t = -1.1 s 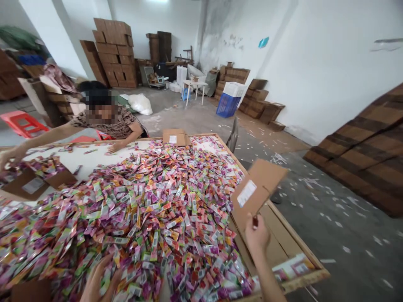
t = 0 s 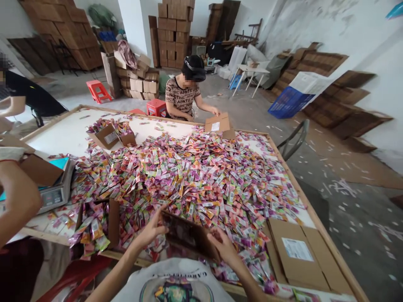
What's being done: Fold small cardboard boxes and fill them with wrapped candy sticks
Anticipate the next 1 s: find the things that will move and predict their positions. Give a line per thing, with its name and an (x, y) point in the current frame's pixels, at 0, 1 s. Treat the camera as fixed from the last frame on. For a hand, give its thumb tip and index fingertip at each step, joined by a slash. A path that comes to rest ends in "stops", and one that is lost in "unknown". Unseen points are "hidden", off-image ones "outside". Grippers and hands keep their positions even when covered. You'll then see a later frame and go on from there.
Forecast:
left hand: (166, 231)/(168, 207) (167, 235)/(169, 223)
right hand: (209, 237)/(209, 236) (198, 238)/(201, 228)

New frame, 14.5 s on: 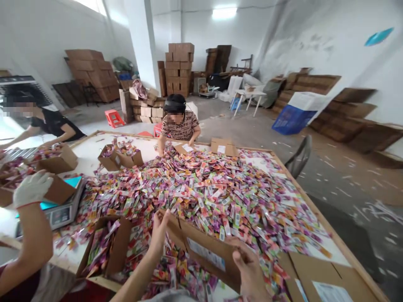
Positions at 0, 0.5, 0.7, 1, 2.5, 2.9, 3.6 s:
small cardboard box: (205, 252) (196, 268) (194, 272) (191, 279) (204, 276) (171, 239) (121, 238)
left hand: (170, 210)/(167, 210) (170, 235)/(169, 223) unknown
right hand: (235, 251)/(224, 245) (222, 245)/(218, 231) (217, 259)/(209, 249) unknown

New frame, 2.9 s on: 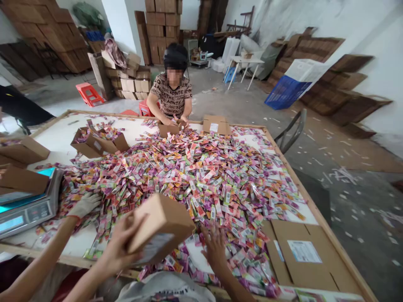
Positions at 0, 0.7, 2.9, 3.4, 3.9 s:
small cardboard box: (161, 228) (107, 231) (125, 202) (141, 197) hidden
handful of wrapped candy sticks: hidden hidden (177, 163) (150, 173) hidden
left hand: (142, 250)/(142, 218) (88, 245)/(81, 239) (109, 220)/(115, 212) (130, 206)/(136, 203) unknown
right hand: (200, 241)/(203, 224) (166, 195)/(160, 194) (174, 173)/(176, 170) (147, 173)/(151, 172) (175, 207)/(182, 191)

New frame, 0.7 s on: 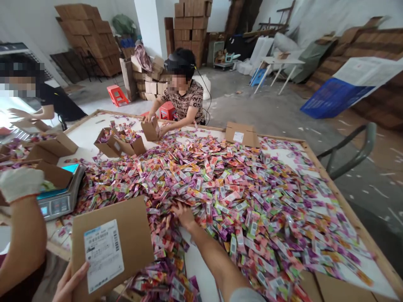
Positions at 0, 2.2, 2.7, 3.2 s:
small cardboard box: (113, 247) (135, 213) (152, 210) hidden
handful of wrapped candy sticks: hidden (194, 178) (164, 190) hidden
left hand: (91, 264)/(87, 251) (117, 232)/(124, 221) (140, 220)/(146, 215) unknown
right hand: (178, 210)/(172, 207) (190, 189)/(193, 185) (161, 192)/(165, 188) (188, 233)/(198, 214)

